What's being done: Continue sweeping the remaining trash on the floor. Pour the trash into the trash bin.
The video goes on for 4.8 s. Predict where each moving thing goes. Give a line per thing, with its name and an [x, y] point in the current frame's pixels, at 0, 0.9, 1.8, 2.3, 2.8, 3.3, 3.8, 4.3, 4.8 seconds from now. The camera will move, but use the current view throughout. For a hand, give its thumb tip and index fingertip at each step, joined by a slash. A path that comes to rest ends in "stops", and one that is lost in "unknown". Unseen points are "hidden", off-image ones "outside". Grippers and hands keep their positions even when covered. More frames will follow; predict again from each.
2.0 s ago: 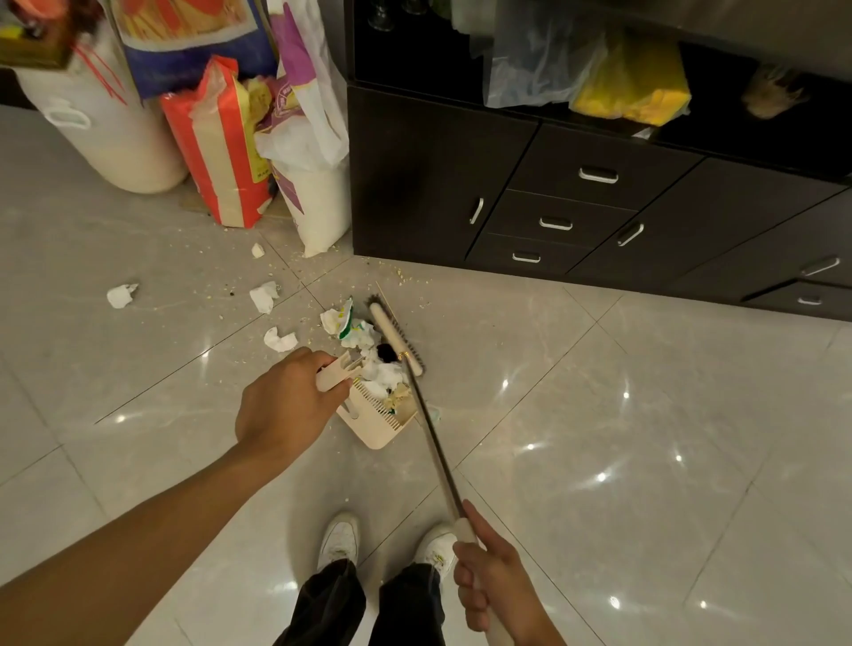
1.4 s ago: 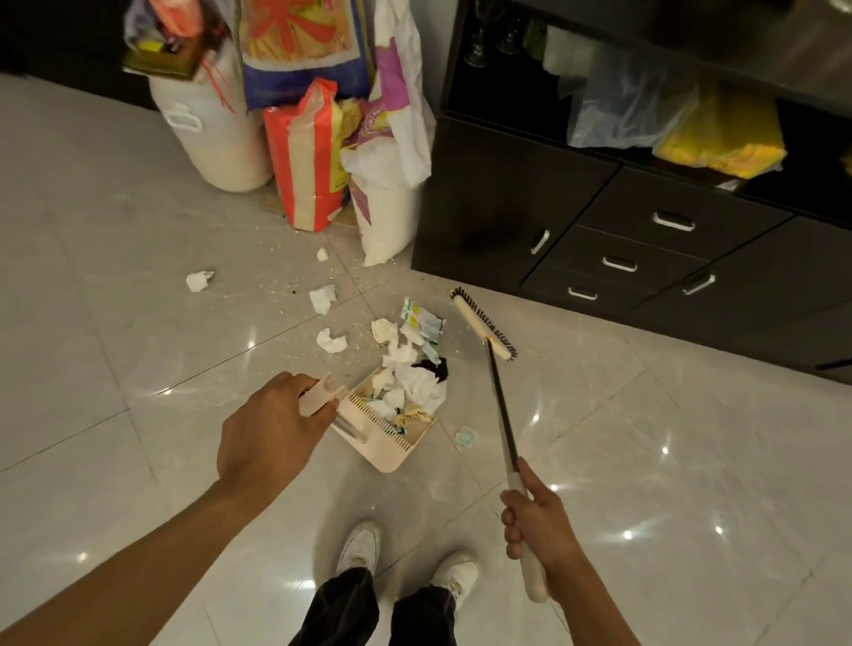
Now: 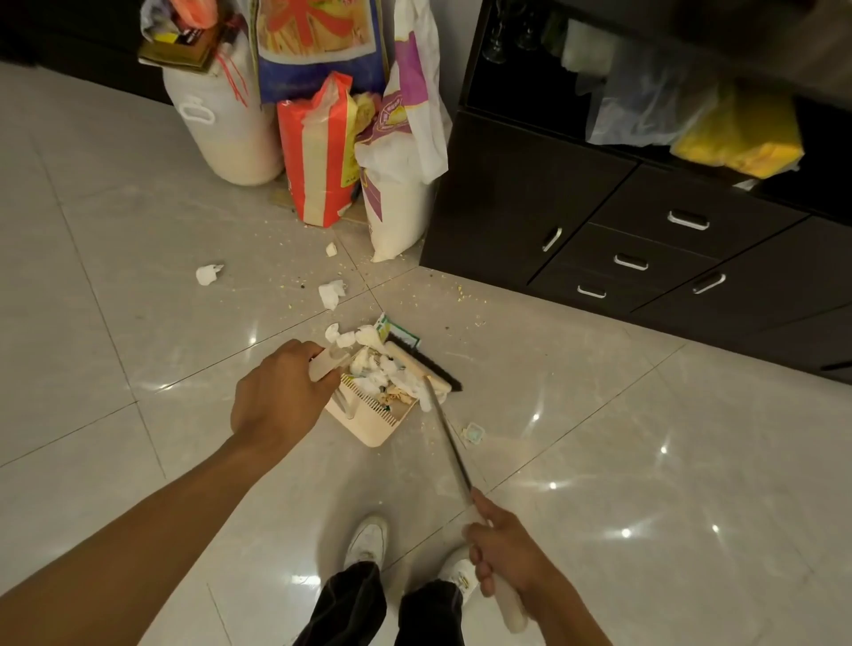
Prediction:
cream broom with metal pole: [447, 437] [427, 394] [376, 453] [103, 543] outside outside outside hidden hidden
cream long-handled dustpan: [371, 406] [327, 410] [303, 442] outside outside hidden hidden hidden hidden
pile of crumpled tissues and wrappers: [381, 365] [345, 365] [310, 415] outside hidden hidden hidden hidden hidden
left hand: [336, 363]/[326, 363] [280, 380]/[267, 379] [225, 424]/[210, 411] outside unknown
right hand: [471, 535]/[473, 487] [442, 464]/[446, 424] [419, 548]/[412, 486] outside/[222, 547] outside outside outside unknown

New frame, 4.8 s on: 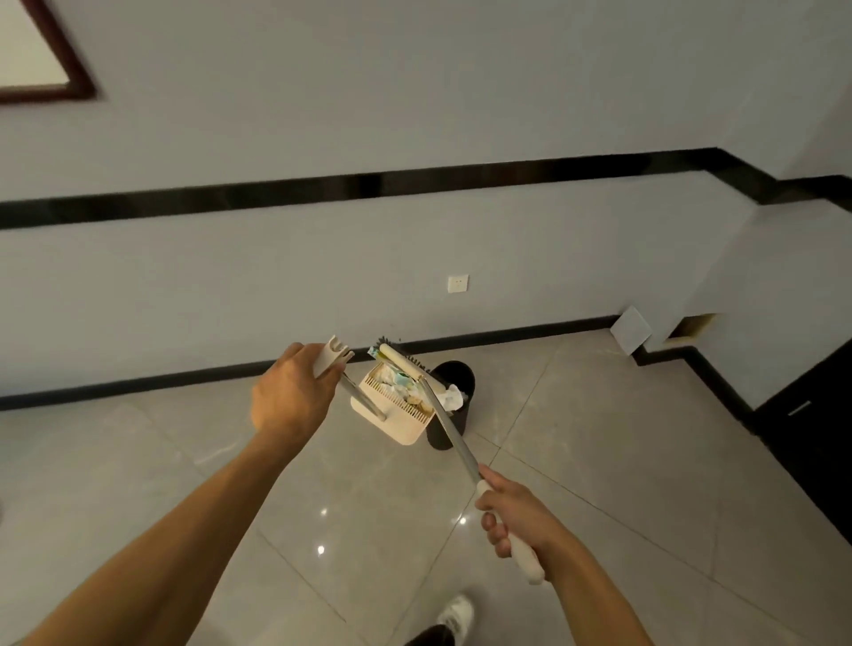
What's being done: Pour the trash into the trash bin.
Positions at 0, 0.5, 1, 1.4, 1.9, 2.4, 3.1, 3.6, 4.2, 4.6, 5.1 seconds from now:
cream broom with metal pole: [446, 421] [469, 373] [476, 368] [478, 362] [478, 360] [465, 368] [469, 362] [469, 369] stops
cream long-handled dustpan: [394, 405] [423, 338] [416, 322] [415, 318] [410, 318] stops
pile of crumpled tissues and wrappers: [402, 385] [440, 329] [441, 324] [440, 324] [435, 328] [429, 326] [434, 325] stops
left hand: [341, 356]/[324, 358] [413, 310]/[407, 296] [427, 294]/[430, 280] [407, 308]/[420, 291] [409, 305]/[422, 289] [417, 295]/[426, 280] [428, 295]/[438, 280] [437, 295]/[446, 280] [437, 291]/[447, 279] [438, 295]/[454, 287] [446, 291]/[458, 281]
right hand: [481, 505]/[475, 465] [489, 433]/[490, 414] [490, 428]/[496, 414] [491, 420]/[498, 407] [490, 420]/[498, 406] [475, 419]/[480, 411] [482, 415]/[488, 405] stops

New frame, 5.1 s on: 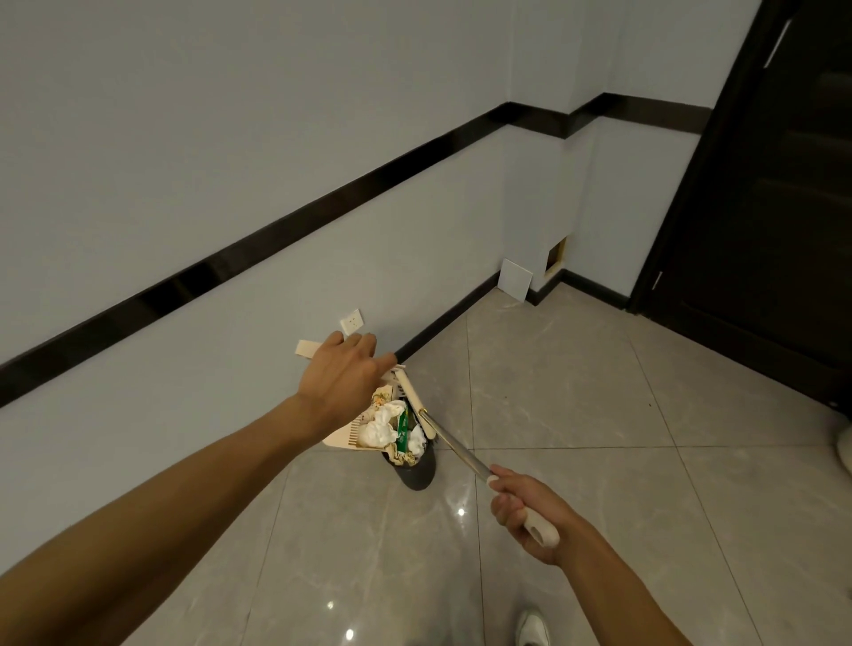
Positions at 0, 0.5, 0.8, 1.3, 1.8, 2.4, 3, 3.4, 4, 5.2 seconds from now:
cream broom with metal pole: [453, 444] [466, 438] [470, 435] [470, 434] [474, 430] [478, 431] [475, 430] [466, 431] [462, 434] [415, 442]
cream long-handled dustpan: [355, 429] [370, 425] [374, 424] [381, 421] [390, 425] [387, 397] [376, 370] [358, 373] [309, 443] [305, 548]
pile of crumpled tissues and wrappers: [395, 429] [405, 428] [408, 428] [414, 430] [417, 431] [422, 432] [402, 433] stops
left hand: [381, 380]/[388, 362] [401, 381]/[412, 359] [406, 386]/[413, 362] [414, 384]/[424, 360] [410, 391]/[427, 374] [388, 384]/[404, 361] [340, 380]/[359, 350] [310, 387]/[326, 356] [264, 429]/[264, 407] [262, 500]/[257, 480]
right hand: [493, 487]/[488, 472] [510, 482]/[503, 468] [515, 481]/[509, 466] [515, 475]/[508, 461] [520, 474]/[512, 459] [518, 468]/[511, 454] [519, 466]/[511, 452] [506, 488]/[501, 459] [509, 504]/[491, 465] [470, 503]/[468, 467]

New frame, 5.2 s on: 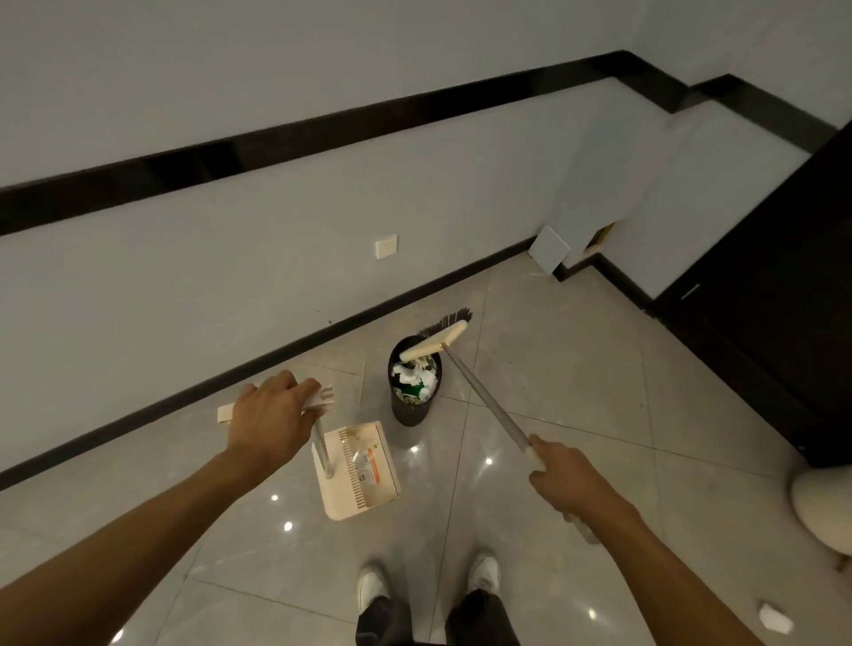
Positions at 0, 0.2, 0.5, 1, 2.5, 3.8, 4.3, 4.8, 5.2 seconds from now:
cream broom with metal pole: [485, 394] [491, 393] [496, 358] [411, 313] [279, 369] [331, 414] [339, 355] [331, 343] [279, 348]
cream long-handled dustpan: [355, 469] [347, 462] [333, 447] [317, 386] [248, 347] [307, 373] [289, 341] [279, 331] [275, 337]
left hand: [318, 412]/[315, 390] [312, 414]/[309, 394] [293, 405]/[287, 387] [284, 358]/[276, 347] [221, 343]/[219, 333] [276, 355]/[273, 346] [249, 330]/[243, 323] [242, 319]/[236, 313] [242, 324]/[237, 317]
right hand: [537, 469]/[533, 433] [549, 488]/[542, 450] [536, 458]/[539, 420] [435, 351]/[434, 348] [282, 410]/[276, 413] [327, 466]/[320, 465] [323, 402]/[333, 398] [319, 378]/[325, 379] [282, 385]/[275, 380]

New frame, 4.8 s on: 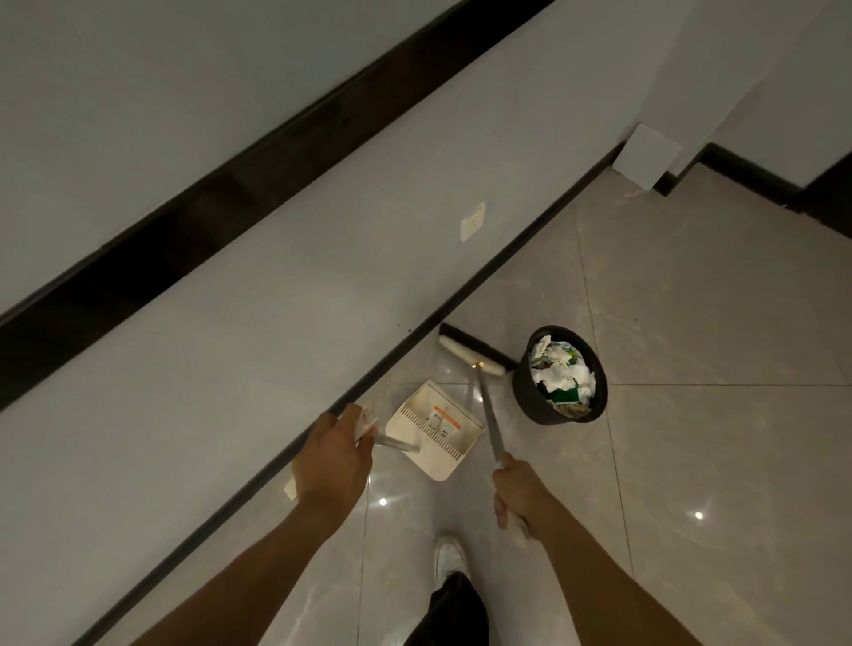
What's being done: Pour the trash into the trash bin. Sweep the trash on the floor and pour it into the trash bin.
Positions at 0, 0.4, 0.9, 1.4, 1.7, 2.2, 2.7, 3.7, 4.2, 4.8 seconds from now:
cream broom with metal pole: [489, 408] [458, 472] [507, 442] [462, 525] [505, 525] [723, 642] outside outside outside outside
cream long-handled dustpan: [433, 430] [433, 445] [426, 468] [421, 487] [424, 521] outside outside [839, 591] outside outside
left hand: [375, 430]/[360, 418] [379, 441]/[365, 427] [373, 470]/[356, 457] [369, 482]/[355, 470] [366, 516]/[347, 500] [319, 641]/[297, 628] outside/[640, 645] outside outside outside
right hand: [500, 475]/[498, 463] [493, 541]/[481, 538] [529, 528]/[528, 496] [522, 614]/[511, 583] outside/[560, 597] outside outside outside outside outside

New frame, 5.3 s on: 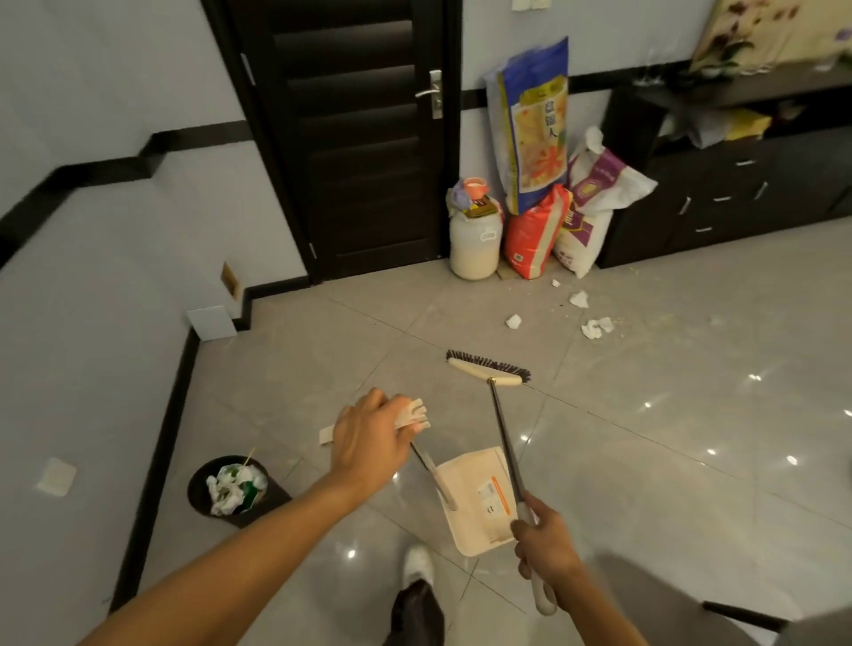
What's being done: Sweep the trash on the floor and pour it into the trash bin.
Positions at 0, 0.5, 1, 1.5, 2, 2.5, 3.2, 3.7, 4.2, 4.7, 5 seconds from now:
cream broom with metal pole: [505, 433] [615, 358] [791, 314] outside outside outside outside outside outside outside outside
cream long-handled dustpan: [477, 499] [560, 405] [729, 333] outside outside outside outside outside outside outside outside
left hand: [417, 429]/[408, 415] [555, 345]/[555, 332] [720, 286]/[721, 273] [833, 230]/[831, 218] outside outside outside outside outside outside outside
right hand: [518, 531]/[521, 494] [622, 433]/[631, 417] [788, 376]/[791, 366] outside outside outside outside outside outside outside outside

